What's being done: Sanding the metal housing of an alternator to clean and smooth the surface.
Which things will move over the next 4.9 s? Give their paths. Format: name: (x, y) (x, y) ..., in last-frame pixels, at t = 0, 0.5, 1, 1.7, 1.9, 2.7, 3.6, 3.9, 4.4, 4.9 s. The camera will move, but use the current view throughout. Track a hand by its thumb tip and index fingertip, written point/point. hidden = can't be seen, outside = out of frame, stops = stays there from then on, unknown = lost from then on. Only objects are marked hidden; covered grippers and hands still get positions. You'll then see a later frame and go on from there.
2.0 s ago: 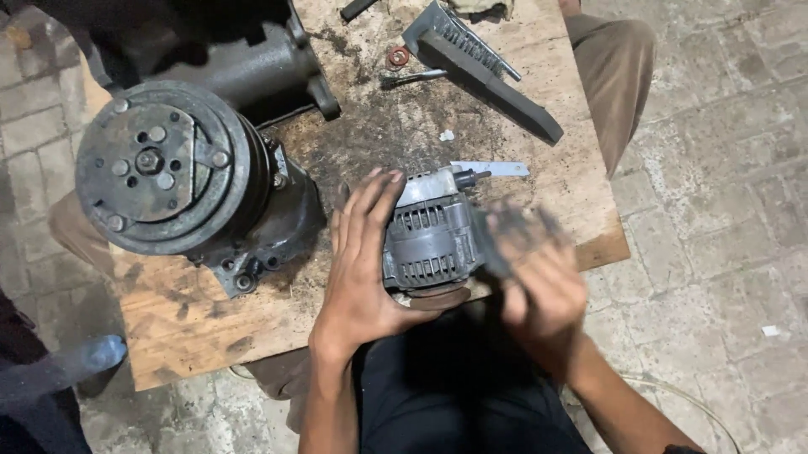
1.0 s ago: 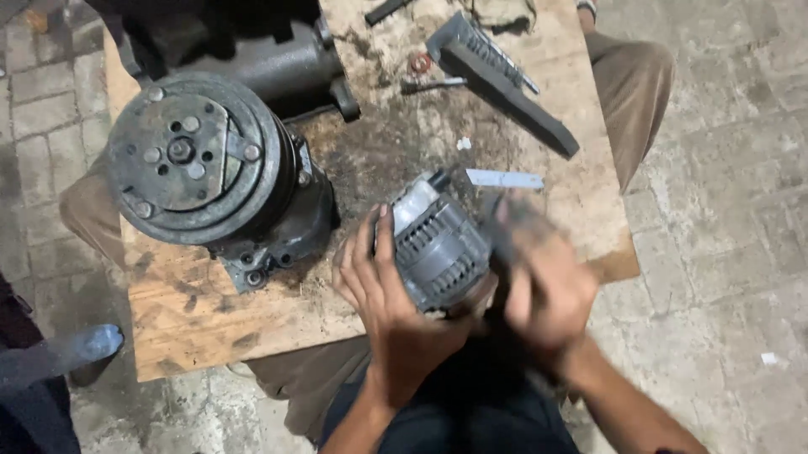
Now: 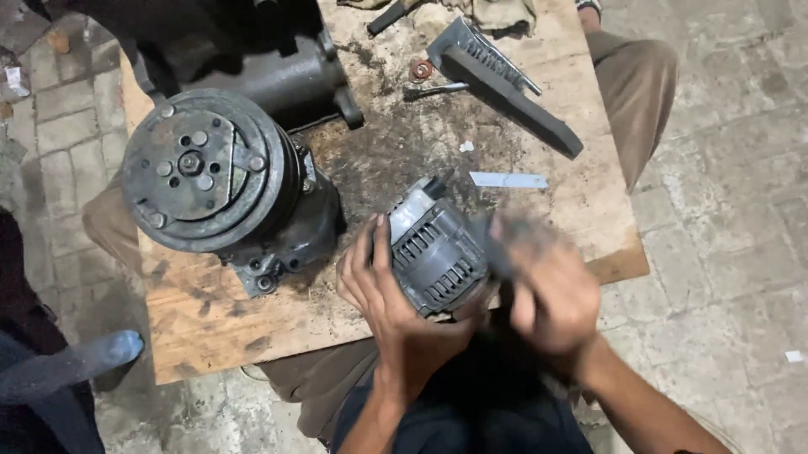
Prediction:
dark grey sandpaper piece: (501, 248) (477, 266) (490, 254) (527, 241) (526, 238) (527, 234) (517, 247) (497, 274) (502, 264) (507, 258)
right hand: (523, 272)/(498, 237) (520, 283)/(492, 250) (523, 272)/(494, 243) (527, 258)/(533, 238) (517, 250)/(505, 220) (532, 266)/(514, 243) (531, 260)/(508, 237) (532, 275)/(494, 251) (530, 274)/(497, 252) (531, 268)/(505, 250)

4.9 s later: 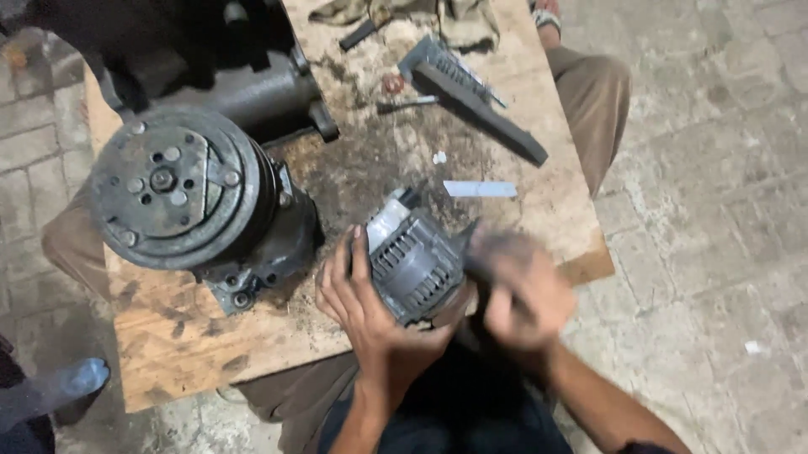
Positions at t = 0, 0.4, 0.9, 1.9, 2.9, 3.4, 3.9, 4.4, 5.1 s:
dark grey sandpaper piece: (481, 264) (484, 263) (473, 264) (468, 266) (505, 244) (488, 254) (477, 259) (475, 267) (489, 258)
right hand: (504, 272)/(478, 256) (500, 277)/(473, 262) (493, 264)/(471, 250) (496, 273)/(470, 257) (503, 262)/(486, 243) (495, 274)/(472, 247) (492, 281)/(466, 250) (486, 297)/(467, 262) (499, 268)/(472, 246)

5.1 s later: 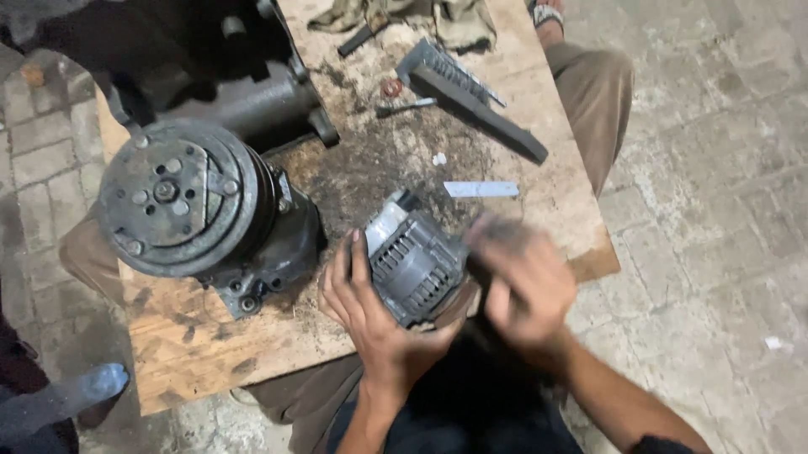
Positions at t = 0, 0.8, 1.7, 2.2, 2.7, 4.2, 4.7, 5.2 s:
dark grey sandpaper piece: (485, 257) (482, 256) (470, 261) (472, 269) (475, 264) hidden (485, 216) (485, 216)
silver utility knife blade: (481, 189) (481, 189) (481, 189) (481, 189) (481, 189) (481, 189) (472, 192) (456, 169)
left hand: (466, 292)/(356, 236) (465, 291)/(355, 237) (462, 297)/(355, 238) (462, 295)/(356, 236) (465, 295)/(355, 236) (468, 289)/(355, 236) (468, 286)/(355, 236) (472, 283)/(348, 252)
right hand: (495, 267)/(469, 246) (498, 272)/(471, 249) (494, 280)/(462, 256) (493, 292)/(468, 259) (502, 278)/(472, 257) (496, 203)/(491, 167) (489, 201)/(485, 168) (475, 183)/(488, 145)

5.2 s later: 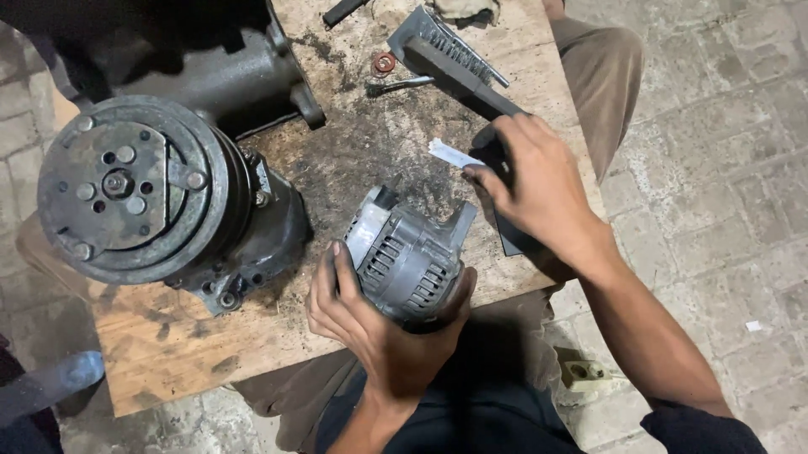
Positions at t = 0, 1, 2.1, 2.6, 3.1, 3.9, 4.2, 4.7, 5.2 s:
silver utility knife blade: (460, 159) (463, 252) (449, 242) (448, 243) (435, 246) (438, 248) (441, 240) (424, 268) (448, 250)
left hand: (471, 282)/(337, 250) (470, 292)/(335, 257) (473, 304)/(338, 259) (470, 296)/(336, 260) (466, 295)/(336, 258) (468, 290)/(335, 258) (466, 285)/(334, 257) (466, 296)/(336, 259) (472, 307)/(337, 259)
right hand: (474, 171)/(490, 129) (489, 263)/(488, 242) (467, 251)/(465, 239) (471, 246)/(469, 232) (473, 239)/(473, 231) (472, 232)/(475, 228) (471, 232)/(480, 233) (466, 256)/(462, 242) (472, 238)/(470, 232)

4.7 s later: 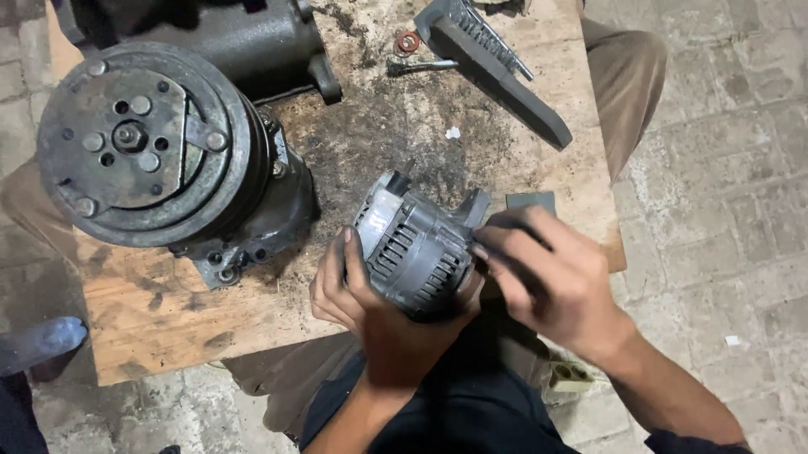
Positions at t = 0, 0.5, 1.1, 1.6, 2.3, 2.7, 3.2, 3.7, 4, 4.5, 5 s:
dark grey sandpaper piece: (530, 207) (530, 207) (530, 207) (530, 207) (530, 207) (530, 207) (530, 207) (530, 207) (530, 207) (530, 207) (537, 223)
silver utility knife blade: (484, 250) (495, 230) (508, 217) (498, 224) (505, 212) (508, 215) (505, 228) (509, 213) (500, 243) (507, 200) (512, 167)
left hand: (477, 288)/(349, 239) (482, 300)/(350, 240) (385, 442)/(390, 413) outside/(396, 357) (485, 256)/(412, 164) (480, 255)/(410, 162) (477, 257)/(416, 166) (474, 258)/(419, 168) (475, 265)/(422, 167) (476, 271)/(436, 179) (474, 256)/(468, 225)
right hand: (487, 247)/(483, 233) (493, 229)/(490, 223) (505, 220)/(506, 217) (497, 229)/(493, 225) (500, 217)/(503, 216) (503, 208)/(499, 208) (500, 225)/(498, 224) (504, 223)/(502, 219) (500, 241)/(507, 248) (521, 183)/(526, 190) (529, 243)/(528, 199)

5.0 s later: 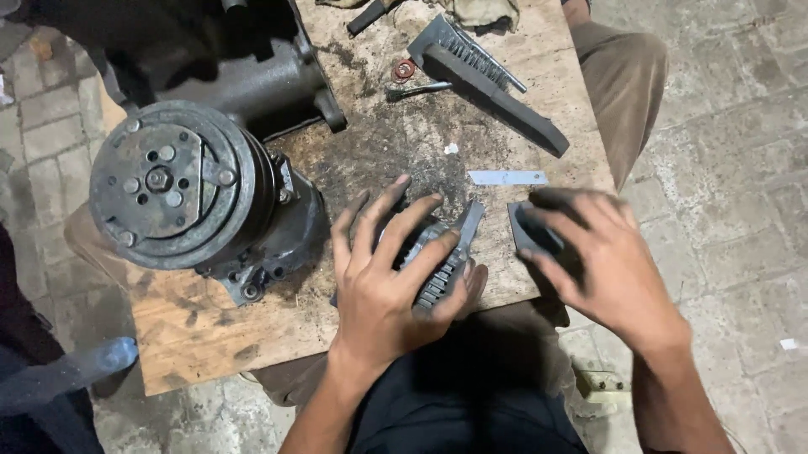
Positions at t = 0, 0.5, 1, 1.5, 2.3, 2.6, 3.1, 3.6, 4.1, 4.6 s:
dark grey sandpaper piece: (533, 230) (583, 223) (446, 269) (441, 259) (459, 260) (454, 262) (463, 269) (485, 273) (525, 256) (500, 277)
left hand: (464, 265)/(455, 236) (476, 281)/(378, 218) (463, 301)/(371, 216) (459, 317)/(375, 211) (474, 294)/(392, 213) (472, 298)/(394, 210) (474, 298)/(395, 212) (482, 301)/(404, 211) (487, 307)/(401, 209) (486, 301)/(398, 215)
right hand: (525, 250)/(522, 207) (587, 218)/(575, 207) (474, 289)/(454, 250) (479, 271)/(453, 236) (487, 274)/(467, 249) (489, 277)/(463, 243) (486, 295)/(465, 251) (498, 295)/(476, 257) (525, 286)/(499, 254) (517, 309)/(488, 275)

